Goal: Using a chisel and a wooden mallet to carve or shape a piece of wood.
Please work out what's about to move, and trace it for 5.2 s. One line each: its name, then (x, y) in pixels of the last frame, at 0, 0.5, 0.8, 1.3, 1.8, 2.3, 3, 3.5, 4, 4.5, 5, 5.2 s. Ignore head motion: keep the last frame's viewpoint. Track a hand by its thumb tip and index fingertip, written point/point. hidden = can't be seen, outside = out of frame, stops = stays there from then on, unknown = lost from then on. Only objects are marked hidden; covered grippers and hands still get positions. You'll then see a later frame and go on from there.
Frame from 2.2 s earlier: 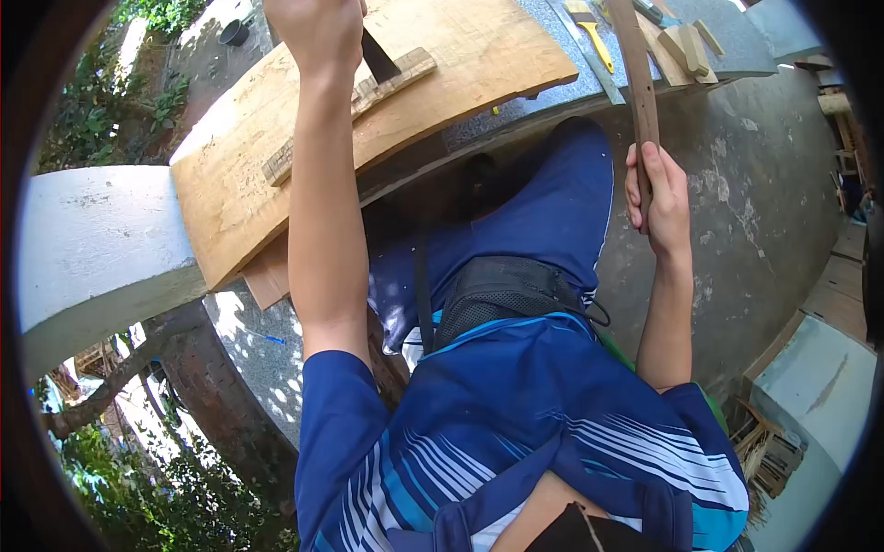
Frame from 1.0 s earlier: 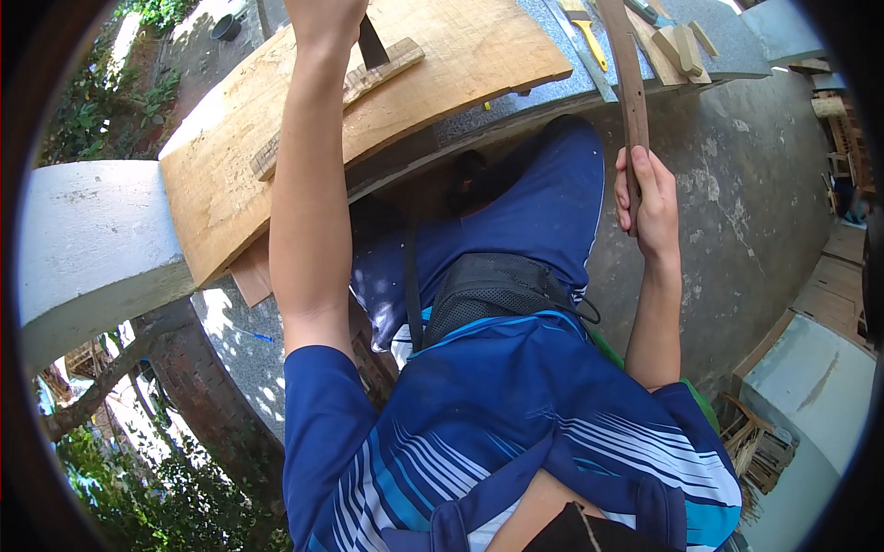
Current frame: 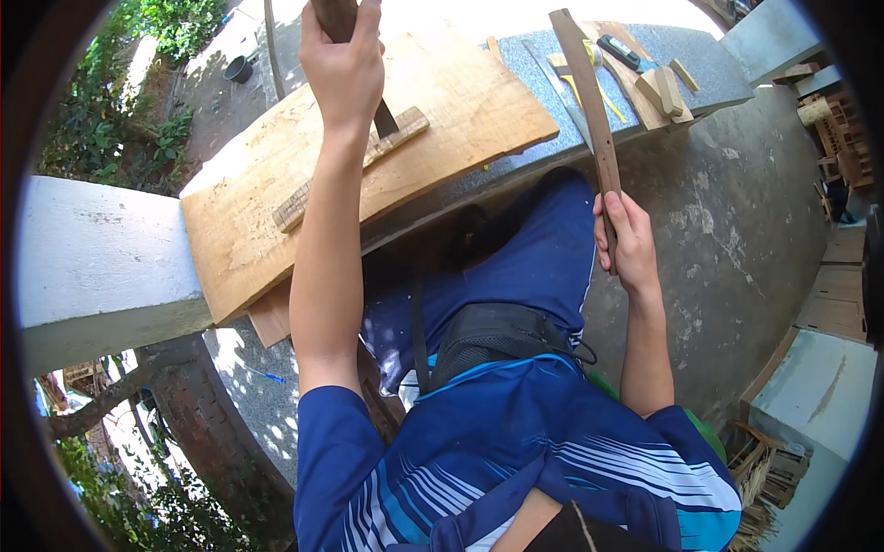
wood-handled chisel: (351, 48) (376, 30) (387, 29) (388, 20) (402, 26) (391, 29) (376, 33) (362, 33) (382, 43) (410, 33) (385, 70) (328, 80)
long dark wooden mallet stick: (598, 131) (640, 27) (610, 22) (595, 22) (583, 23) (595, 19) (612, 13) outside outside outside (575, 127) (595, 131)
left hand: outside/(358, 5) (416, 1)/outside (432, 6)/(409, 3) outside (447, 5)/(423, 3) (433, 8)/(414, 7) (420, 6)/(403, 9) (401, 3)/(387, 7) (423, 12)/(400, 0) (450, 13)/outside (422, 45)/(401, 41) (366, 43)/(345, 32)
right hand: (611, 194)/(597, 217) (633, 41)/(612, 82) outside/(574, 23) outside/(591, 16) outside/(560, 30) outside/(574, 26) outside/(543, 7) (520, 4)/(544, 47) (564, 20)/(577, 68) (595, 55)/(598, 95) (588, 196)/(588, 209) (601, 203)/(602, 215)

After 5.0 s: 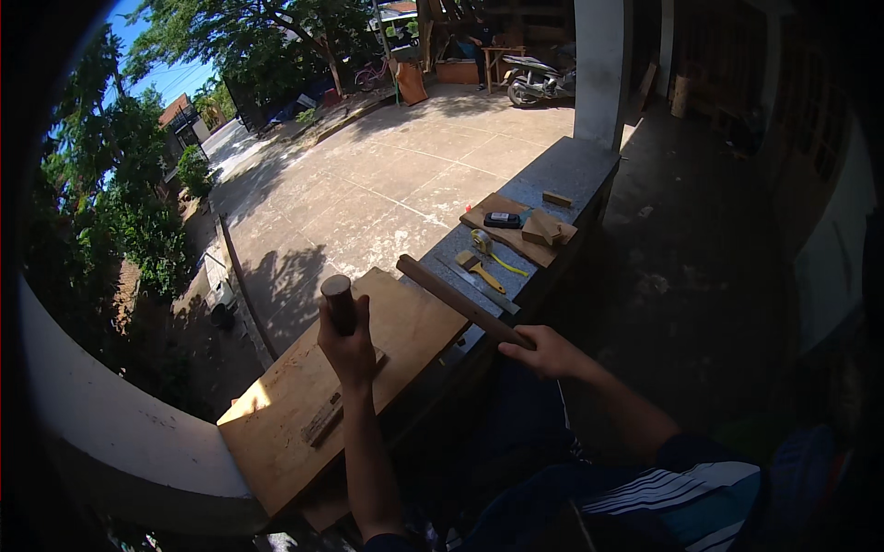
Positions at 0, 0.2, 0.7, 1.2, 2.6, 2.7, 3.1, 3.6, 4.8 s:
wood-handled chisel: (344, 324) (314, 338) (274, 375) (335, 404) (319, 376) (319, 366) (345, 355) (352, 353) (356, 361)
long dark wooden mallet stick: (470, 309) (486, 303) (463, 325) (507, 250) (474, 329) (487, 322) (475, 358) (561, 210) (552, 319)
left hand: (358, 303)/(346, 303) (327, 311)/(313, 305) (289, 353)/(273, 333) (360, 398)/(347, 376) (337, 375)/(325, 365) (338, 364)/(327, 355) (363, 366)/(352, 352) stops
right hand: (497, 348)/(509, 355) (511, 346)/(523, 352) (500, 362)/(512, 356) (510, 323)/(530, 331) (497, 370)/(518, 371) (499, 370)/(519, 373) (504, 386)/(519, 382) (552, 284)/(561, 289) (509, 366)/(518, 383)

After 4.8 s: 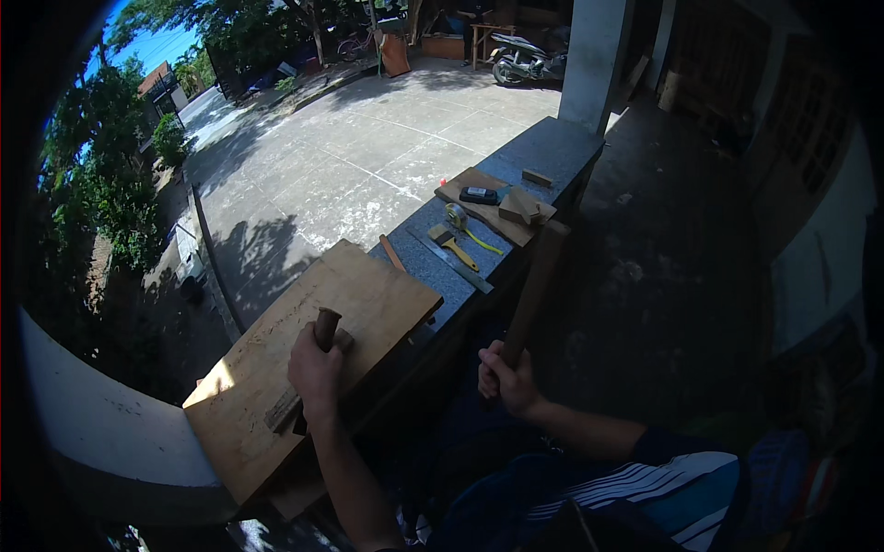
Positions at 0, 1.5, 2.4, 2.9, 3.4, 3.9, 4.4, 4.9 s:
wood-handled chisel: (322, 341) (289, 331) (269, 315) (267, 341) (280, 341) (291, 316) (352, 300) (318, 290)
long dark wooden mallet stick: (529, 304) (456, 299) (417, 315) (422, 327) (428, 332) (434, 330) (439, 322) (443, 280)
left hand: (333, 347)/(318, 331) (306, 303)/(292, 301) (267, 275)/(252, 288) (249, 317)/(236, 322) (261, 313)/(256, 325) (284, 281)/(281, 295) (385, 247)/(377, 230) (309, 236)/(309, 236)
right hand: (482, 351)/(491, 369) (454, 355)/(460, 361) (436, 369)/(449, 373) (439, 377)/(453, 382) (444, 379)/(456, 384) (448, 379)/(462, 383) (452, 373)/(466, 377) (436, 337)/(452, 336)

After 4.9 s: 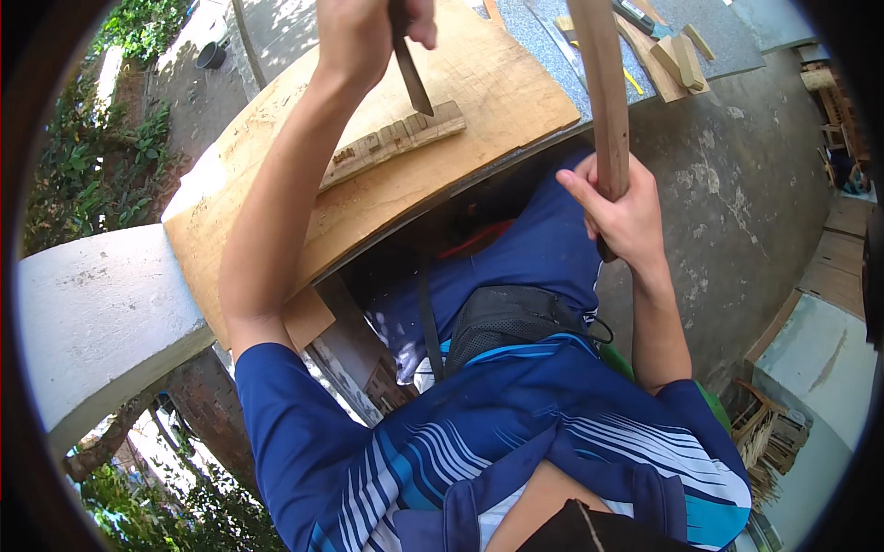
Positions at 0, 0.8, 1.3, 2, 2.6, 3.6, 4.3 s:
wood-handled chisel: (399, 41) (334, 55) (380, 39) (371, 77) (398, 105) stops
long dark wooden mallet stick: (608, 103) (450, 39) (471, 49) (468, 51) (475, 55) (470, 53) (692, 39)
notched wood strip: (383, 144) (374, 141) (370, 138) (374, 143) (368, 147) (369, 152) (364, 153)
left hand: outside outside/(334, 21) outside outside/(376, 0) outside/(457, 5) outside/(433, 9) outside/(464, 12)
right hand: (563, 175)/(581, 181) (445, 99)/(454, 80) (448, 97)/(459, 83) (448, 100)/(458, 86) (445, 97)/(453, 84) (440, 92)/(444, 76) (716, 2)/(669, 35)

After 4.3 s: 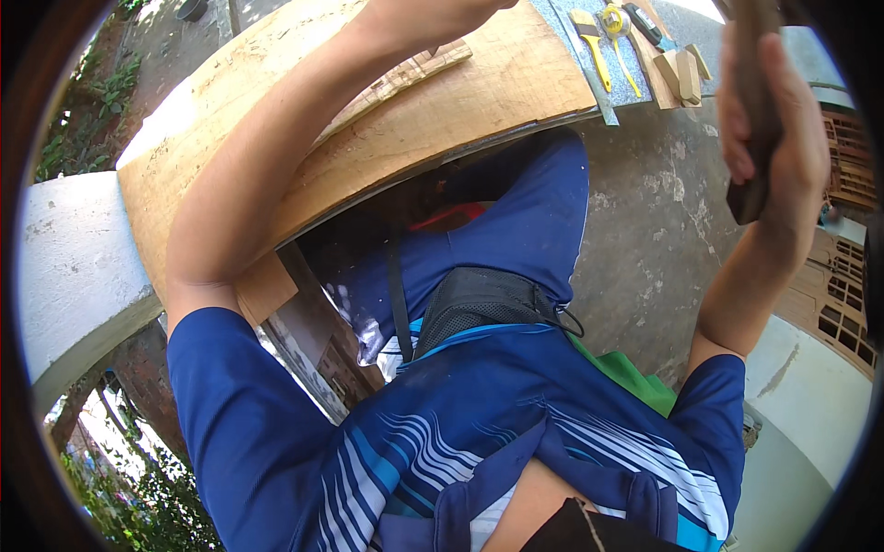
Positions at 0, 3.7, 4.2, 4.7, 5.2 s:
wood-handled chisel: (432, 50) (478, 44) (386, 54) (412, 44) (401, 44)
long dark wooden mallet stick: (756, 69) hidden hidden (721, 97) (676, 100)

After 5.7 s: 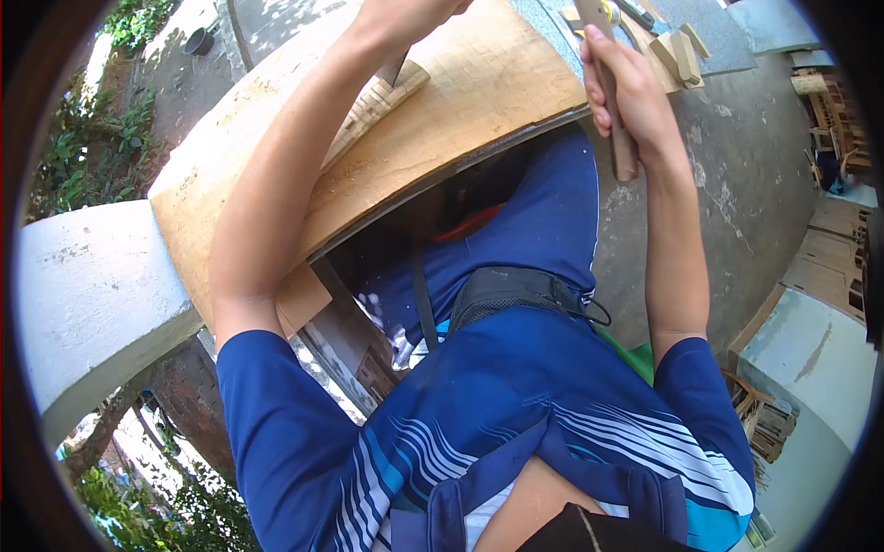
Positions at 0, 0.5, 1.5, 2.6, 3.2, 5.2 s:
wood-handled chisel: (396, 58) (225, 102) (291, 160) (264, 156) (287, 121) (268, 126)
long dark wooden mallet stick: (602, 48) (451, 25) (484, 66) stops
notched wood strip: (359, 117) (359, 117) (351, 123) (367, 150) (363, 147) (343, 137)
left hand: outside (184, 74)/(210, 23) (294, 102)/(326, 97) (223, 98)/(238, 61) (227, 69)/(202, 72) (171, 75)/(182, 51)
right hand: (590, 33)/(581, 63) (467, 61)/(497, 48) (379, 112)/(392, 76) (421, 151)/(410, 105) (404, 176)/(410, 125) (390, 208)/(405, 155)

